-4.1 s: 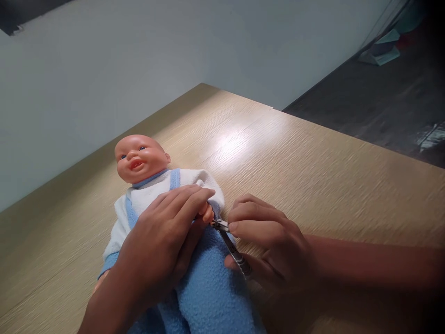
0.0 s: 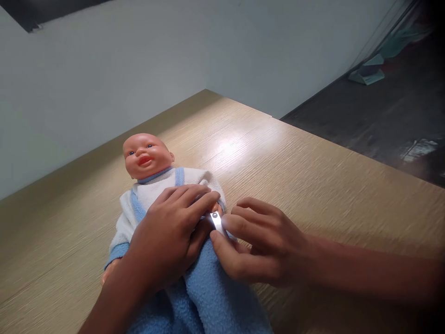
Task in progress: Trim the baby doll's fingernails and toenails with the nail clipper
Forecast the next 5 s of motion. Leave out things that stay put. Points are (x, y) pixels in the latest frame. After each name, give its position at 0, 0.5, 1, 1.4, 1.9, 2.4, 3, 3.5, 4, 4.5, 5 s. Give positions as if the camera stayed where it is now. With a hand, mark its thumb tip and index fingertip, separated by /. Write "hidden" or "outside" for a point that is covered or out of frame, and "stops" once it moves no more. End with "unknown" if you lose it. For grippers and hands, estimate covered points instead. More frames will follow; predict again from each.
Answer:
metal nail clipper: (218, 225) (218, 225) (226, 240) (237, 176) (224, 209) (219, 201) (216, 214) (208, 223) (291, 247) hidden hidden
baby doll in blue overalls: (182, 247) (182, 247) (182, 247) (179, 240) (177, 238) (174, 240) (175, 238) (177, 238) (175, 251) (165, 302) (163, 318)
left hand: (208, 215)/(223, 201) (210, 215)/(223, 202) (213, 214)/(225, 202) (210, 206)/(220, 202) (211, 207)/(215, 209) (213, 208)/(215, 209) (212, 210)/(218, 208) (213, 216)/(216, 212) (216, 209)/(219, 207) (216, 310)/(250, 268) outside
right hand: (229, 233)/(215, 243) (224, 237)/(216, 239) (226, 241)/(222, 234) (239, 180)/(236, 179) (218, 231)/(214, 201) (212, 218)/(213, 199) (206, 230)/(212, 212) (195, 229)/(206, 225) (275, 269)/(279, 232) unknown

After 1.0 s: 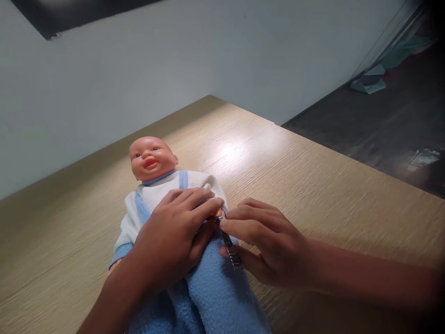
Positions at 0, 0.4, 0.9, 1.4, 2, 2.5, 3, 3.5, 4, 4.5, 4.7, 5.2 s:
metal nail clipper: (229, 243) (240, 181) (227, 213) (222, 205) (219, 218) (212, 226) (292, 251) hidden hidden hidden hidden hidden
baby doll in blue overalls: (184, 249) (182, 243) (180, 240) (177, 242) (178, 240) (180, 240) (177, 253) (169, 302) (166, 318) outside outside outside
left hand: (215, 218)/(227, 206) (213, 209)/(222, 205) (214, 210)/(217, 213) (215, 211)/(217, 213) (214, 214)/(220, 211) (215, 219)/(218, 216) (219, 213)/(221, 210) (218, 312)/(252, 271) outside unknown
right hand: (228, 244)/(225, 237) (242, 185)/(239, 184) (221, 233)/(218, 205) (215, 221)/(217, 203) (209, 233)/(216, 216) (198, 232)/(209, 228) (276, 272)/(281, 236) unknown

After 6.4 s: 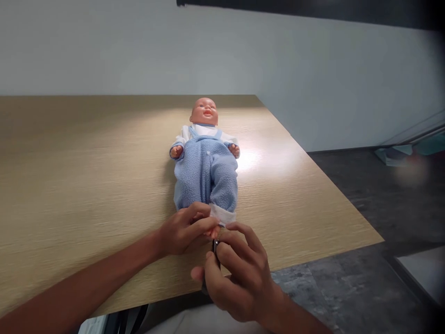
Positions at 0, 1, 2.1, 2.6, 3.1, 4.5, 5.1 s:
metal nail clipper: (214, 256) (228, 253) (210, 254) (230, 244) (214, 253) (200, 248) (203, 258)
baby doll in blue overalls: (206, 163) (205, 162) (201, 163) (199, 163) (199, 163) (198, 164) (193, 167)
left hand: (213, 232)/(218, 224) (210, 242)/(220, 220) (210, 238)/(216, 225) (212, 240)/(219, 222) (208, 239)/(220, 222) (208, 233)/(215, 224) (207, 232)/(215, 228)
right hand: (198, 265)/(205, 266) (220, 275)/(229, 246) (202, 252)/(204, 251) (218, 264)/(224, 235) (202, 266)/(213, 242) (184, 252)/(199, 249) (199, 257)/(196, 257)

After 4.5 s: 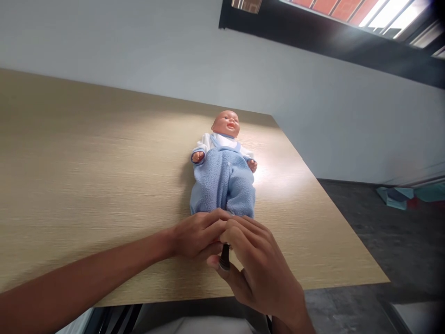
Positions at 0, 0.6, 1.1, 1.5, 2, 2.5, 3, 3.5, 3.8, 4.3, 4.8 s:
metal nail clipper: (225, 256) (223, 267) (219, 262) (218, 257) (209, 265) (221, 263) (229, 207) (228, 228) (225, 220) (213, 211) (221, 213)
baby doll in blue overalls: (224, 173) (222, 176) (221, 176) (221, 174) (222, 175) (222, 174) (221, 171) (216, 172) (214, 171) (215, 171) (220, 170)
left hand: (226, 243)/(233, 235) (226, 241)/(233, 239) (227, 242)/(234, 238) (226, 242)/(233, 238) (224, 239)/(234, 235) (226, 246)/(235, 231) (225, 239)/(225, 230) (221, 235)/(221, 233) (221, 235)/(217, 233) (220, 233)/(217, 232) (220, 238)/(228, 229)
right hand: (210, 257)/(223, 257) (218, 265)/(217, 264) (222, 262)/(211, 267) (218, 260)/(206, 266) (213, 256)/(200, 257) (208, 261)/(217, 252) (215, 225)/(224, 204) (214, 228)/(224, 223) (210, 224)/(219, 221) (204, 220)/(208, 218) (212, 217)/(218, 211)

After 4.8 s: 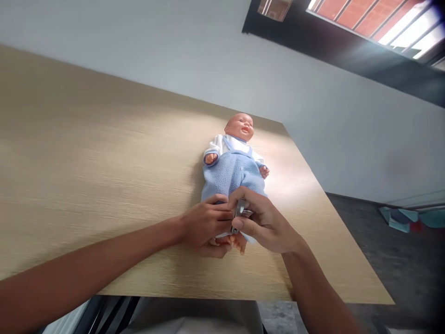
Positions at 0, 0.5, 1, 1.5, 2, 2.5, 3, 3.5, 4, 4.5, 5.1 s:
metal nail clipper: (238, 216) (245, 222) (249, 216) (247, 242) (238, 258) (233, 257) (229, 260) (228, 263) (224, 264) (223, 262) (235, 266)
left hand: (229, 241)/(237, 233) (230, 240)/(232, 237) (231, 239)/(232, 233) (227, 239)/(231, 220) (229, 236)/(233, 209) (227, 232)/(232, 215) (232, 234)/(231, 215) (232, 235)/(229, 216) (232, 233)/(229, 216) (232, 234)/(228, 217) (234, 228)/(229, 209)
right hand: (229, 219)/(233, 214) (236, 230)/(233, 220) (249, 226)/(240, 207) (241, 259)/(242, 240) (239, 254)/(245, 267) (234, 252)/(231, 257) (230, 257)/(230, 262) (229, 257)/(231, 267) (227, 260)/(228, 270) (225, 256)/(228, 269) (238, 254)/(235, 264)

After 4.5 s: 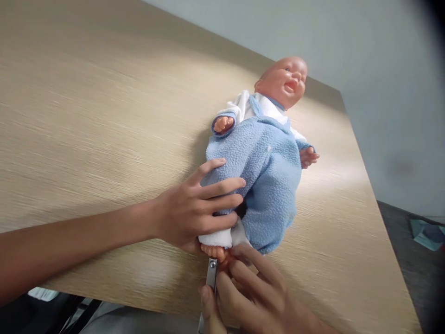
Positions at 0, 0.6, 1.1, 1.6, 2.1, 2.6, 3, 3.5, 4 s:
metal nail clipper: (210, 284) (225, 309) outside (231, 314) (226, 311) (224, 299) (225, 304) (219, 299) (218, 298)
baby doll in blue overalls: (258, 155) (260, 154) (267, 157) (255, 156) (252, 157) (252, 158) stops
left hand: (231, 252)/(230, 220) (236, 253)/(234, 213) (242, 262)/(242, 240) (231, 254)/(213, 246) (232, 252)/(213, 246) (232, 250)/(214, 245) (230, 252)/(216, 249) (230, 254)/(215, 251) (228, 257)/(230, 251)
right hand: (214, 278)/(214, 296) (233, 290)/(224, 305) outside/(263, 333) (240, 285)/(225, 292) (228, 284)/(216, 288) (222, 275)/(227, 307) (225, 281)/(218, 297) (219, 276)/(227, 313) (219, 275)/(232, 322)

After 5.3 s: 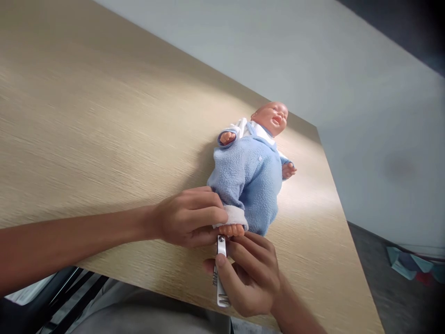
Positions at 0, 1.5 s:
metal nail clipper: (221, 269) (285, 287)
baby doll in blue overalls: (248, 167) (263, 173)
left hand: (227, 231)/(224, 228) (229, 242)/(231, 233)
right hand: (220, 250)/(229, 275) (281, 300)/(268, 292)

